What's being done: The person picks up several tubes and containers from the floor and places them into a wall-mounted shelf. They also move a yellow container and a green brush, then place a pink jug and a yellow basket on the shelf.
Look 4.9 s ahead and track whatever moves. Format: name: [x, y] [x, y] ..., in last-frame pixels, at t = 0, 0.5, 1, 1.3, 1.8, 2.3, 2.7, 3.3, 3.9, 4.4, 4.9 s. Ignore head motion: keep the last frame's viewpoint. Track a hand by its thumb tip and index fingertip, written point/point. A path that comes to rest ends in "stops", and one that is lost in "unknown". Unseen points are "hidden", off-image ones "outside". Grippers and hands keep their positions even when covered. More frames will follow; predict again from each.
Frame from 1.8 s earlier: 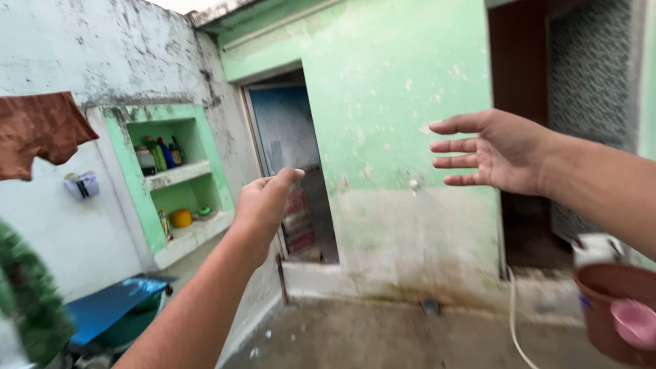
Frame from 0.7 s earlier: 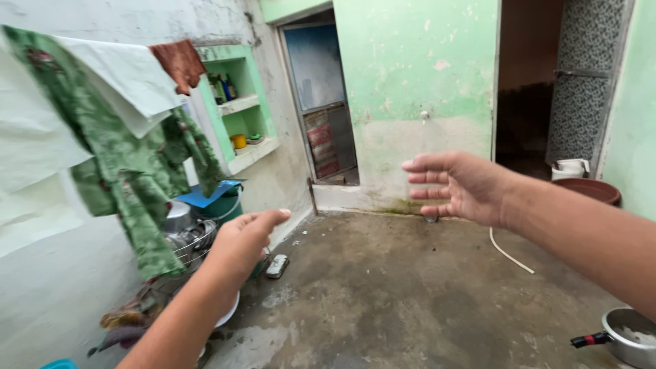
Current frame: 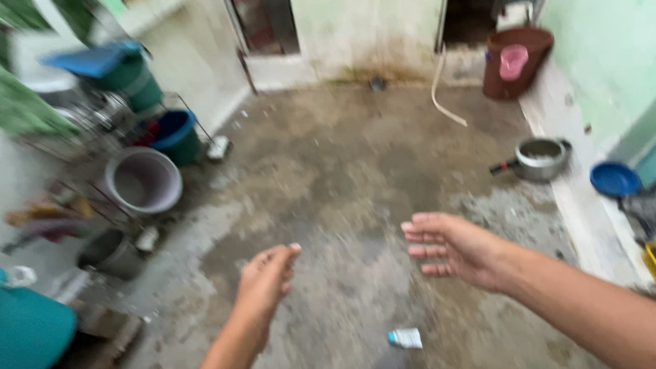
white and blue face scrub tube: [406, 338] [406, 338] [388, 233] [388, 237] [454, 177] hidden hidden outside outside outside outside
left hand: [294, 247]/[294, 254] [373, 255]/[371, 262] [378, 260]/[364, 243] [383, 261]/[369, 253] [426, 221]/[415, 207] [579, 4]/[555, 79] outside outside outside outside outside
right hand: [415, 221]/[408, 226] [436, 242]/[437, 247] [410, 256]/[411, 258] [414, 258]/[414, 262] [459, 230]/[457, 196] outside/[624, 42] outside outside outside outside outside

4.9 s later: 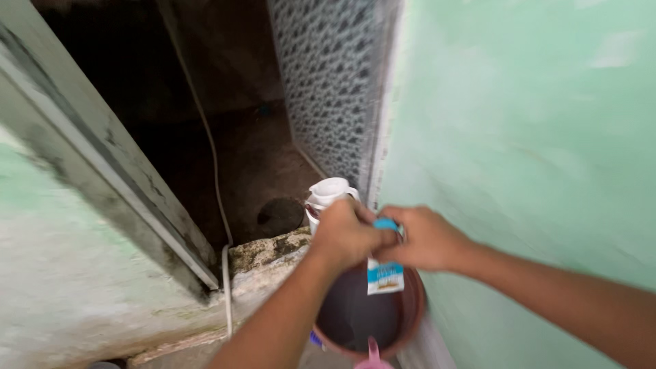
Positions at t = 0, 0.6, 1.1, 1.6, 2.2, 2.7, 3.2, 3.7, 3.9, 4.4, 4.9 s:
white and blue face scrub tube: [385, 261] [366, 281] [360, 283] [363, 263] [351, 274] [316, 250] [212, 177] [15, 51] outside outside hidden
left hand: [392, 232]/[372, 228] [338, 273]/[332, 273] [347, 279]/[340, 281] [339, 286]/[333, 286] [336, 281]/[333, 276] [293, 251]/[279, 244] [209, 187]/[206, 182] [29, 62]/[15, 65] outside outside unknown
right hand: [378, 257]/[379, 232] [367, 279]/[373, 277] [358, 272]/[360, 276] [365, 265]/[363, 259] [354, 281]/[352, 273] [313, 247]/[308, 237] [205, 170]/[195, 152] [10, 42]/outside outside outside unknown

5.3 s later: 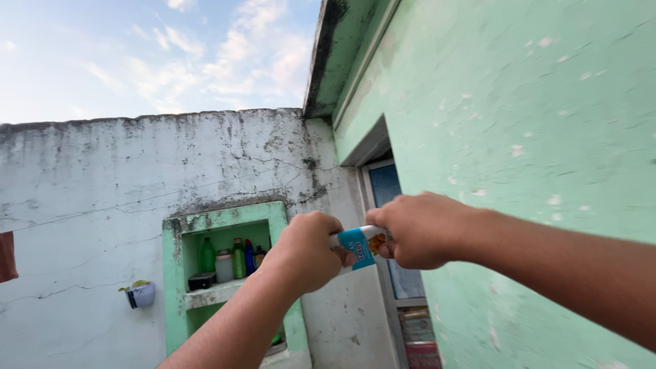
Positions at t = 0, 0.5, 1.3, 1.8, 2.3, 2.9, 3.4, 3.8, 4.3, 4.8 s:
white and blue face scrub tube: [359, 247] [357, 261] [302, 279] [255, 303] [237, 335] outside outside stops
left hand: [353, 259]/[341, 241] [344, 252]/[335, 253] [295, 274]/[290, 267] [250, 296]/[246, 294] [234, 330]/[234, 332] [215, 368]/[215, 368] outside stops
right hand: [389, 253]/[384, 237] [367, 267]/[370, 261] [299, 278]/[297, 273] [253, 307]/[250, 302] [228, 349]/[243, 341] outside outside stops

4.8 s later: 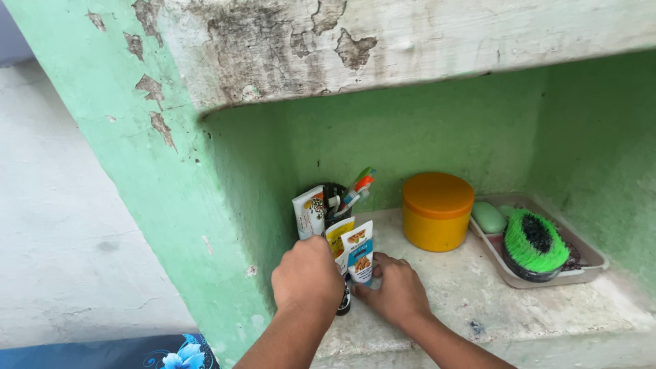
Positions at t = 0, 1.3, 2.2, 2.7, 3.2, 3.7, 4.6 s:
white tube with black cap: [342, 290] [328, 277] [328, 277] hidden hidden hidden hidden
left hand: [324, 269]/[320, 264] [316, 181]/[316, 195] unknown
right hand: [357, 292]/[371, 268] [443, 332]/[443, 243] unknown

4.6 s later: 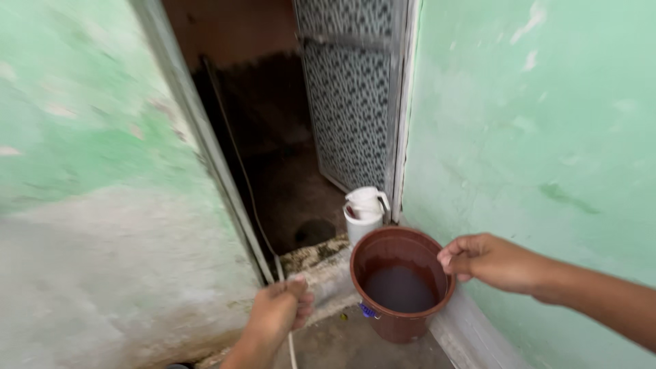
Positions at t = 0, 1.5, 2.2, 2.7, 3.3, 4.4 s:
pink plastic jug: hidden [477, 335] [472, 333] [474, 337] [460, 333] [216, 133]
purple hair claw clip: [368, 311] [368, 311] [382, 319] [389, 324] [312, 343] [12, 103]
left hand: [299, 276]/[306, 294] [363, 343]/[362, 348] [363, 306]/[382, 315] [385, 318]/[386, 333] [306, 337]/[306, 354] [9, 84]/outside
right hand: [443, 262]/[442, 266] [418, 303]/[426, 307] [416, 317]/[417, 325] [418, 321]/[420, 326] [414, 318]/[424, 315] [192, 108]/[193, 104]

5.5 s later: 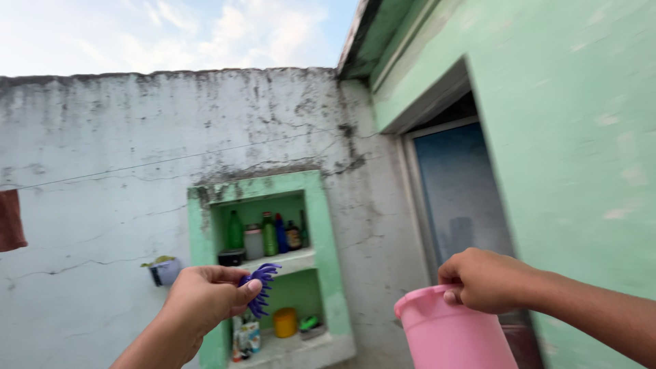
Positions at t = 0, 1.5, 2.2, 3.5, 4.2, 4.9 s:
pink plastic jug: [454, 333] [316, 319] [306, 328] hidden [287, 262] [288, 257]
purple hair claw clip: [260, 289] [247, 324] [234, 338] [240, 270] stops
left hand: [257, 284]/[249, 282] [247, 324]/[238, 326] [232, 342]/[224, 342] [230, 276]/[234, 269] [258, 258]/[251, 262] [276, 255]/[265, 252]
right hand: [450, 299]/[449, 294] [317, 313]/[318, 310] [308, 322]/[310, 321] unknown

